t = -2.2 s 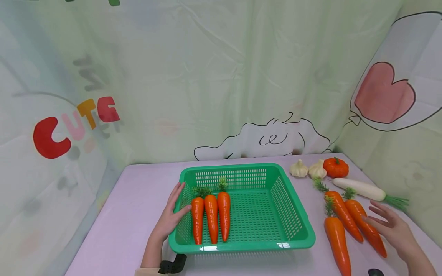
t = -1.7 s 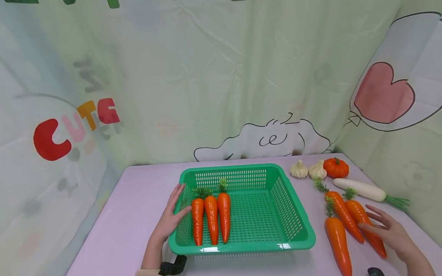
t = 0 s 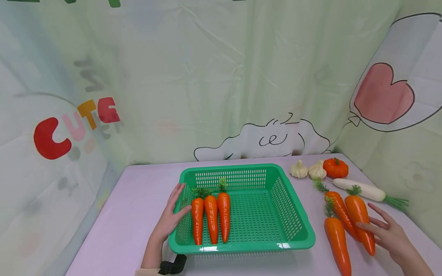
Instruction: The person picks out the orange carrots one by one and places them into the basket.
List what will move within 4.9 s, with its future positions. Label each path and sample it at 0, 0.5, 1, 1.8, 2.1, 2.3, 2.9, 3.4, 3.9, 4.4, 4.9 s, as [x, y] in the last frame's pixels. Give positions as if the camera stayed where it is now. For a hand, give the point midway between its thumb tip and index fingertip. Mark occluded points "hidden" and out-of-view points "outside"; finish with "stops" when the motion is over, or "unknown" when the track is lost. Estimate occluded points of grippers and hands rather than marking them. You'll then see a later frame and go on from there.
orange carrot: [361, 220] [345, 211] [319, 196] [276, 189] [262, 188] [257, 187] [247, 197] [241, 205] [240, 212] [237, 214] [238, 215]
right hand: [373, 211] [359, 198] [330, 184] [286, 176] [271, 174] [266, 173] [254, 187] [249, 197] [248, 202] [248, 199] [251, 186]

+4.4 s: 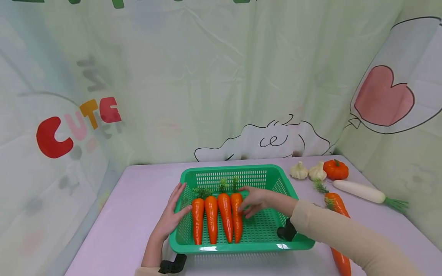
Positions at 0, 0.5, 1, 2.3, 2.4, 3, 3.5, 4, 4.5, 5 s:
right hand: [249, 199] [252, 186] [262, 181] [333, 181] [339, 182] [352, 188] [349, 194] [344, 200] [345, 205] [350, 201]

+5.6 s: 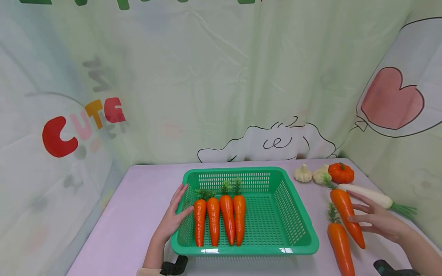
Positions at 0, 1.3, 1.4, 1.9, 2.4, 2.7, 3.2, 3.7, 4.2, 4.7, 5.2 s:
orange carrot: [347, 215] [294, 205] [289, 206] [272, 211] [265, 219] [261, 219] [252, 221] stops
right hand: [356, 199] [304, 188] [299, 190] [281, 198] [273, 208] [270, 210] [268, 213] [268, 204] [285, 198] [322, 191] [342, 205]

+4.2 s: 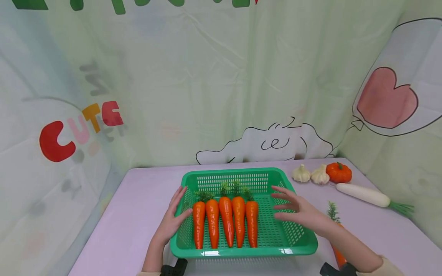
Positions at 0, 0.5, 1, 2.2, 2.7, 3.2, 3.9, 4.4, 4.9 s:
orange carrot: [339, 252] [339, 252] [339, 252] [340, 247] [342, 245] [330, 228] [292, 206] [274, 209] hidden
right hand: [284, 199] [320, 190] [340, 204] [346, 234] [348, 229] [339, 208] [298, 190] [279, 194] unknown

